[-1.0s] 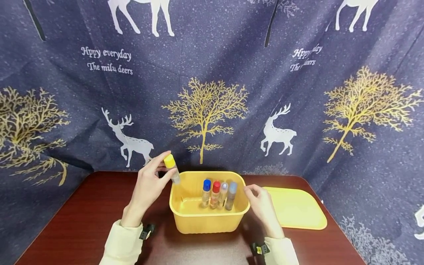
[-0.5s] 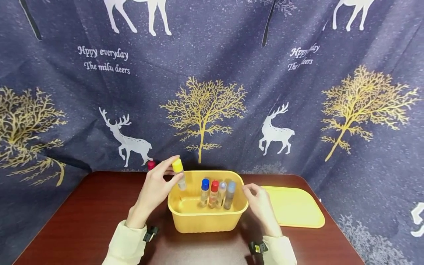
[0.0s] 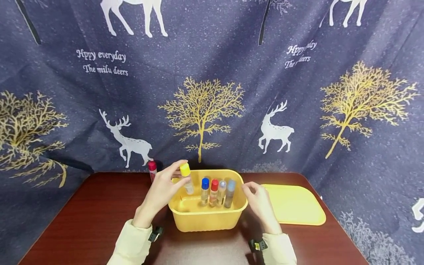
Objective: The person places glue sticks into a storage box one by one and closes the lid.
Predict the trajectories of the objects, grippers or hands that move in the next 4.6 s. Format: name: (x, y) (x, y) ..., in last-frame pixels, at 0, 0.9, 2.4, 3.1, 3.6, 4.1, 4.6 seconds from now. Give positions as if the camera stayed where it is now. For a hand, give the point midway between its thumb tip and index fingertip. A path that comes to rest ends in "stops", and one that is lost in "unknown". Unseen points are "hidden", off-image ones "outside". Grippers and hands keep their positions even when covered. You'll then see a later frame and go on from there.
glue stick with yellow cap: (187, 178) (193, 189) (195, 192) stops
left hand: (188, 172) (195, 183) (198, 187) (200, 185) (185, 171) (166, 163) (152, 166)

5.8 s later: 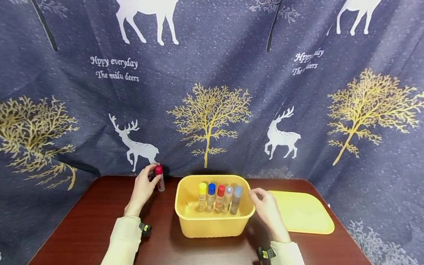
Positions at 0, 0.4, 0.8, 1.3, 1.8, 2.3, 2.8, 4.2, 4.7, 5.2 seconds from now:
glue stick with crimson cap and red-white label: (160, 178) (160, 179) (160, 178) (161, 178) (163, 178) (165, 174) (166, 169) (190, 181) (193, 186) (194, 190)
left hand: (156, 171) (158, 170) (158, 170) (160, 171) (161, 170) (163, 165) (164, 160) (189, 173) (194, 180) (194, 185)

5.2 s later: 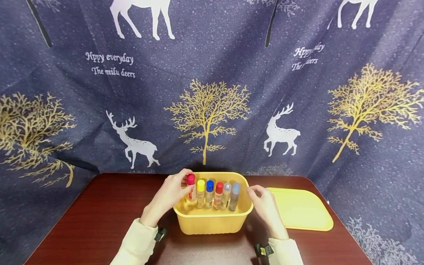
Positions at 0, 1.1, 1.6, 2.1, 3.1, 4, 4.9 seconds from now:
left hand: (192, 183) (193, 187) (194, 187) (194, 188) (195, 188) (194, 185) (179, 182)

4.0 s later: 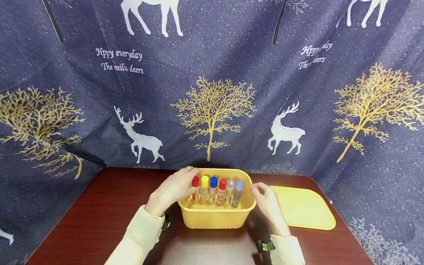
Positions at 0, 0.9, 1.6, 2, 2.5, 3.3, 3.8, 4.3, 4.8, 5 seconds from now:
left hand: (198, 181) (184, 177) (182, 183) stops
right hand: (251, 187) (250, 187) (250, 187) (251, 187) (257, 186) (283, 192) (299, 197) (316, 203) (324, 204) (327, 206)

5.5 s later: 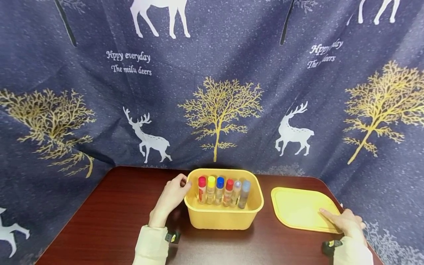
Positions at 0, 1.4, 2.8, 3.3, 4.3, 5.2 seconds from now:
yellow plastic box lid: (307, 210) hidden (328, 181) (319, 166) (264, 163) (231, 171)
left hand: (189, 184) (188, 184) (189, 183) (189, 183) (188, 183) (195, 153)

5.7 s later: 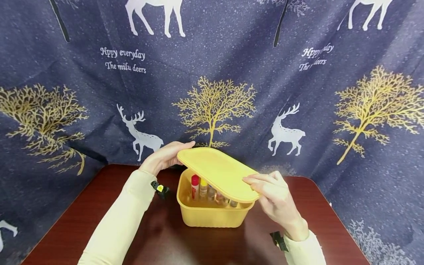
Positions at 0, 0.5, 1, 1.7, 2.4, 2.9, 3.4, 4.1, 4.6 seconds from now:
yellow plastic box lid: (218, 174) (224, 173) (225, 167) (221, 162) (220, 174) (217, 181) (217, 185) stops
left hand: (194, 149) (194, 154) (190, 154) (186, 156) (184, 174) (181, 183) (181, 188) stops
right hand: (251, 187) (258, 181) (262, 169) (259, 166) (258, 176) (256, 183) (254, 187) (252, 188) (251, 190)

